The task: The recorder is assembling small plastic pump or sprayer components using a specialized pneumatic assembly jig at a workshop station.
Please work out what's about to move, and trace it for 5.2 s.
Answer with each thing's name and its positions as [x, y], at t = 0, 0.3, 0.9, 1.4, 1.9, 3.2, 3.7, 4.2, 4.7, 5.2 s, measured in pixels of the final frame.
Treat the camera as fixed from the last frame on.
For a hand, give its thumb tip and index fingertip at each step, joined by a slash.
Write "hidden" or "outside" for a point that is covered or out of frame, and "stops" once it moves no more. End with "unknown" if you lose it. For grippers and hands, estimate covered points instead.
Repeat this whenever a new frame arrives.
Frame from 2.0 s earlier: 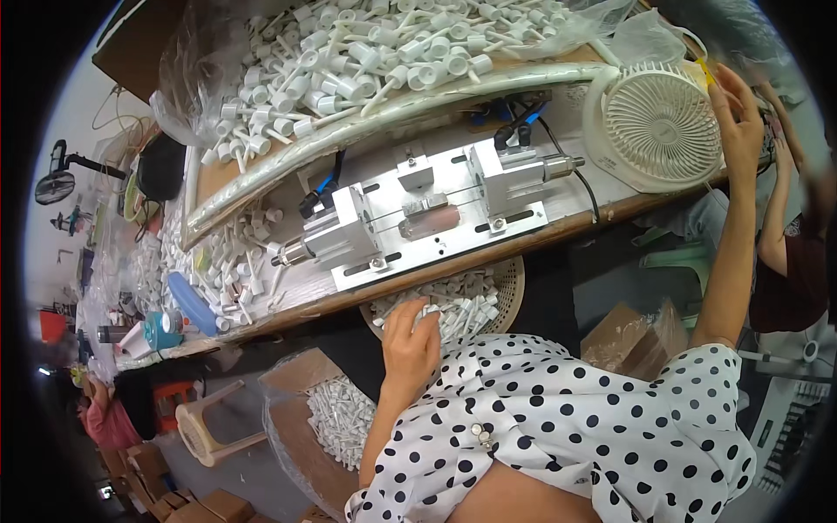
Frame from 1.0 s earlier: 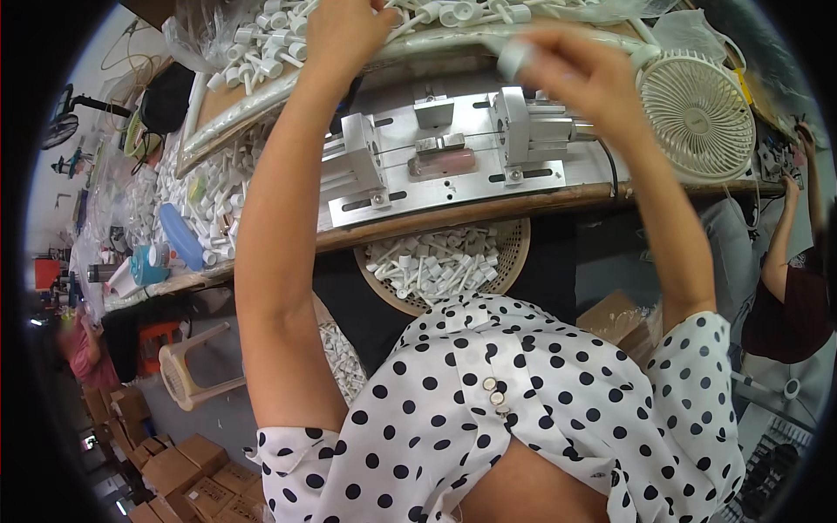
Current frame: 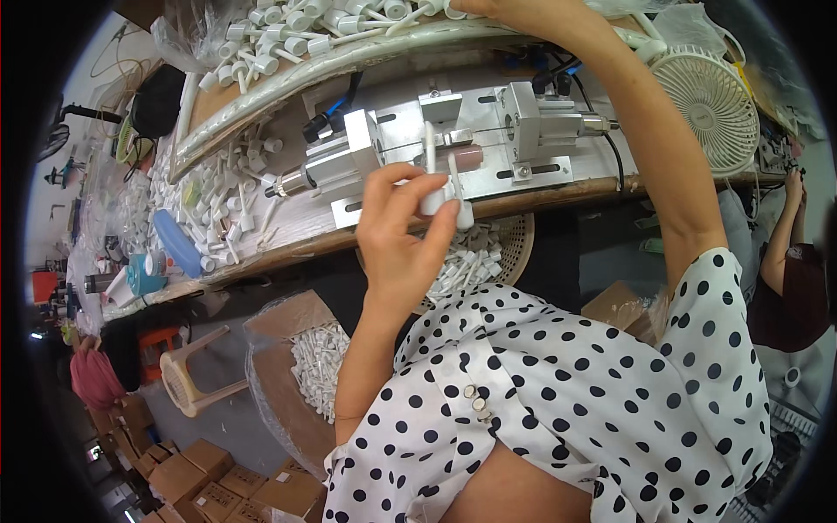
white plastic pump head: [430, 190] [448, 133] [467, 190] hidden hidden hidden hidden hidden hidden hidden
white plastic pump head: hidden [529, 5] [483, 152] [444, 126] [473, 235] hidden hidden hidden hidden hidden
white plastic pump head: hidden hidden hidden outside [437, 174] hidden hidden hidden hidden hidden
white plastic pump head: hidden hidden hidden hidden hidden [444, 132] [466, 189] hidden hidden hidden
white plastic pump head: hidden hidden hidden hidden hidden hidden [433, 178] [443, 127] [487, 227] hidden
white plastic pump head: hidden hidden hidden hidden hidden hidden [502, 5] [565, 34] [458, 159] [449, 151]
white plastic pump head: hidden hidden hidden hidden hidden hidden hidden hidden [340, 40] [320, 61]
left hand: [447, 204]/[439, 178] [468, 180]/[463, 157] outside [416, 11]/outside [449, 197]/[447, 179] [360, 22]/[359, 11] [454, 190]/[441, 166] [474, 182]/[465, 153] [329, 37]/[325, 27] [323, 58]/[325, 43]
right hand: [469, 12]/outside outside [477, 182]/[485, 150] [455, 194]/[454, 172] [516, 8]/[499, 2] [448, 199]/[463, 173] outside [562, 17]/[544, 9] [466, 200]/[472, 176] [447, 169]/[441, 139]

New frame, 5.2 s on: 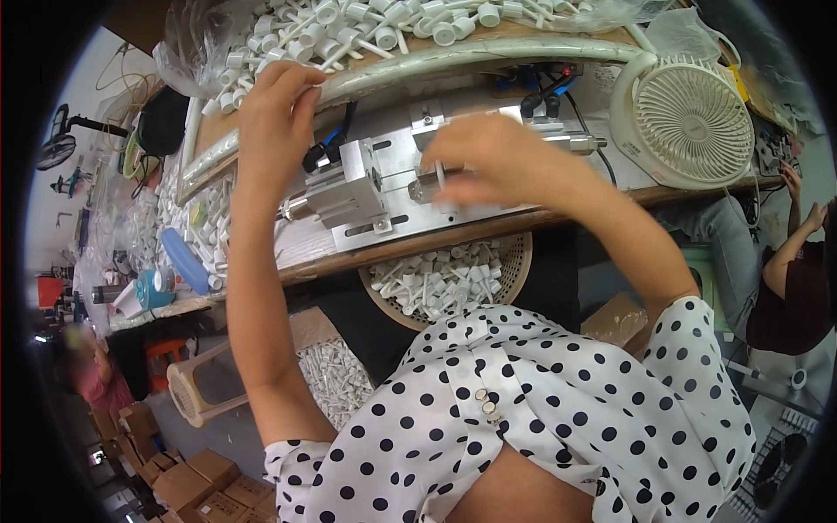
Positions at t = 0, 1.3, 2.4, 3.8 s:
white plastic pump head: hidden [313, 32] [439, 157] hidden
left hand: [318, 88]/[319, 74] [314, 34]/[300, 21] [468, 202]/[454, 186] [409, 187]/[392, 168]
right hand: [439, 196]/[434, 167] [462, 203]/[466, 187] outside [422, 58]/[432, 41]

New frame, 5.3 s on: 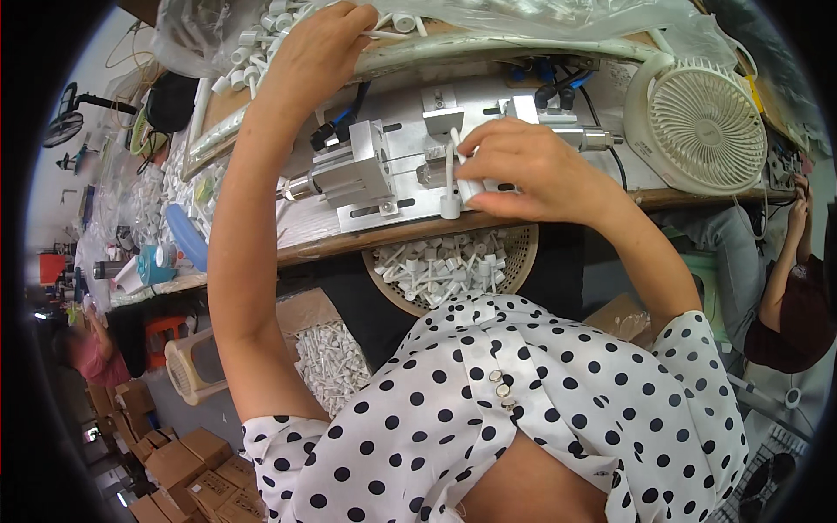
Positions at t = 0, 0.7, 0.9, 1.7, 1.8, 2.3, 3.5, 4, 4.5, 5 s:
clear plastic bag: [203, 37] [203, 37] [203, 37] [209, 10] outside outside [200, 39] [201, 35] [209, 37] [209, 37]
white plastic pump head: [467, 180] [446, 146] [444, 138] hidden hidden hidden hidden hidden hidden hidden
white plastic pump head: hidden [362, 108] [387, 143] [447, 142] [447, 143] [457, 229] hidden hidden hidden hidden
left hand: [357, 37]/[372, 22] [347, 101]/[365, 81] [379, 148]/[386, 124] [472, 190]/[465, 164] [474, 192]/[465, 165] outside outside outside outside [408, 4]/outside
right hand: [474, 202]/[477, 180] [461, 193]/[465, 185] [463, 199]/[462, 178] outside outside unknown

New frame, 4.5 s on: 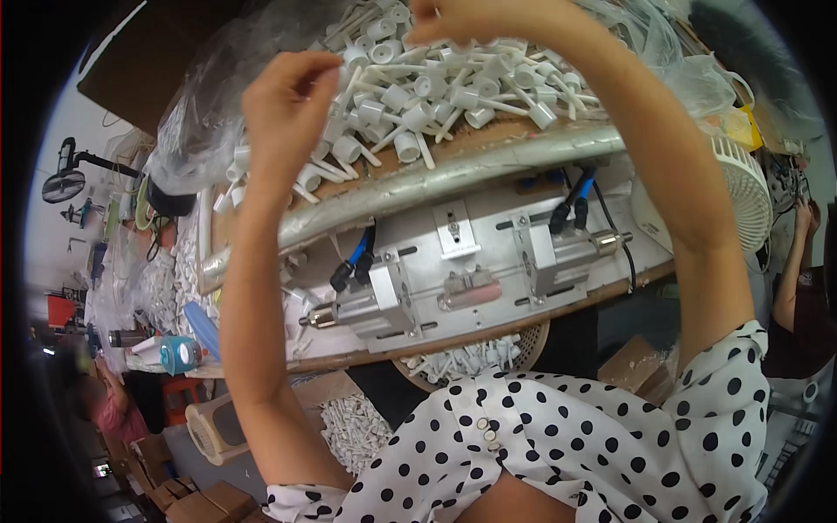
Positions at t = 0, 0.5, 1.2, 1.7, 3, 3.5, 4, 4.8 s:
white plastic pump head: hidden [503, 109] [465, 271] [489, 339] hidden hidden hidden hidden
white plastic pump head: hidden [391, 102] [356, 296] [452, 329] hidden hidden hidden hidden
white plastic pump head: hidden hidden hidden hidden [341, 142] [444, 303] [463, 266] hidden
white plastic pump head: hidden hidden hidden hidden hidden [462, 117] [521, 159] [463, 267]
left hand: [332, 72]/[334, 60] [408, 111]/[396, 82] [322, 309]/[340, 270] [465, 343]/[456, 313] [352, 155]/[344, 118] [451, 306]/[440, 293] [484, 297]/[479, 285] [391, 110]/[395, 92]
right hand: [427, 44]/[440, 35] [505, 111]/[501, 95] [484, 310]/[481, 304] [441, 105]/[442, 87] [483, 314]/[489, 309] [480, 109]/[494, 98] [525, 162]/[511, 140] [482, 316]/[483, 311]

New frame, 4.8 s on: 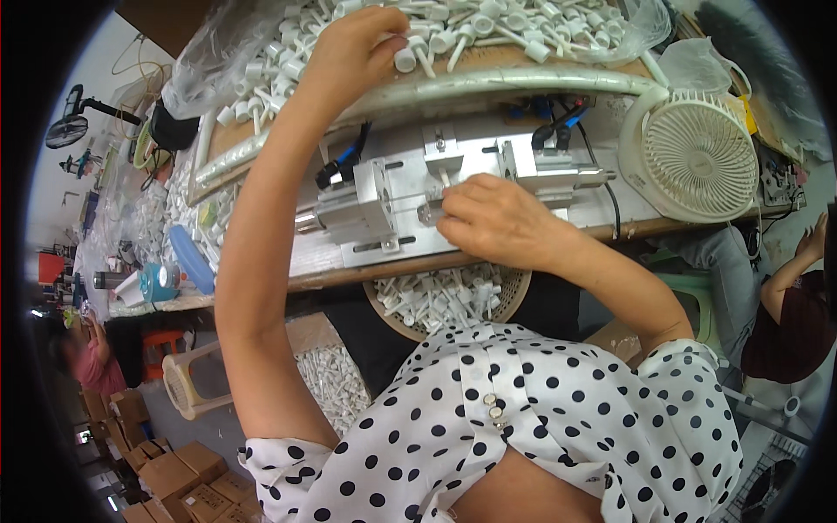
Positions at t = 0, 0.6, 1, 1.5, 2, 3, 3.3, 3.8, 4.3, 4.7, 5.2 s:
white plastic pump head: [396, 41] [447, 221] [445, 179] [462, 274] hidden hidden hidden hidden hidden hidden hidden
white plastic pump head: hidden hidden [469, 77] [458, 216] [457, 221] hidden hidden hidden hidden hidden hidden
white plastic pump head: hidden hidden hidden [408, 53] [367, 144] [459, 244] hidden hidden hidden hidden hidden
white plastic pump head: hidden hidden hidden hidden hidden [493, 124] [445, 187] [451, 224] hidden hidden hidden
white plastic pump head: hidden hidden hidden hidden hidden hidden hidden [415, 204] [448, 179] [451, 236] hidden
white plastic pump head: hidden hidden hidden hidden hidden hidden hidden hidden [423, 50] [481, 222] [446, 177]
left hand: [395, 34]/[400, 21] [457, 226]/[447, 210] [471, 228]/[461, 207] [410, 55]/[398, 46] [381, 157]/[373, 132] [415, 70]/[388, 59] [407, 65]/[375, 62] [414, 224]/[418, 190] [450, 238]/[462, 210] [416, 96]/[422, 77] [385, 51]/[398, 45]
right hand: [461, 233]/[462, 227] [435, 38]/[448, 38] [473, 77]/[467, 71] [468, 241]/[475, 223] [429, 140]/[434, 115] [474, 137]/[479, 117] [458, 244]/[449, 218] [437, 83]/[444, 68] [430, 68]/[428, 56] [485, 243]/[473, 204] [454, 234]/[458, 223]

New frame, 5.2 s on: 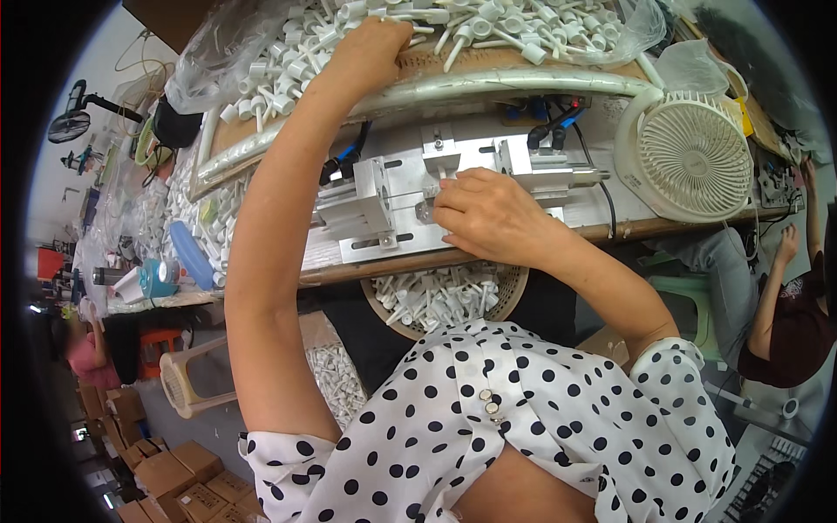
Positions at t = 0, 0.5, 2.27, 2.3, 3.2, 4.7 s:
white plastic pump head: [443, 175] [444, 236] hidden hidden hidden hidden
white plastic pump head: [416, 30] [413, 199] hidden hidden hidden hidden
white plastic pump head: hidden [530, 53] [444, 177] [442, 177] hidden hidden
white plastic pump head: hidden hidden [359, 13] [362, 13] [445, 179] hidden
white plastic pump head: hidden hidden hidden hidden [515, 94] [441, 236]
left hand: [385, 52]/[399, 47] [426, 222]/[426, 185] [355, 25]/outside [359, 25]/outside [465, 231]/[458, 213] [401, 192]/[393, 179]
right hand: [451, 231]/[455, 221] [537, 53]/[529, 53] [456, 228]/[459, 223] [458, 228]/[458, 222] [531, 106]/[521, 91] [451, 50]/[444, 41]

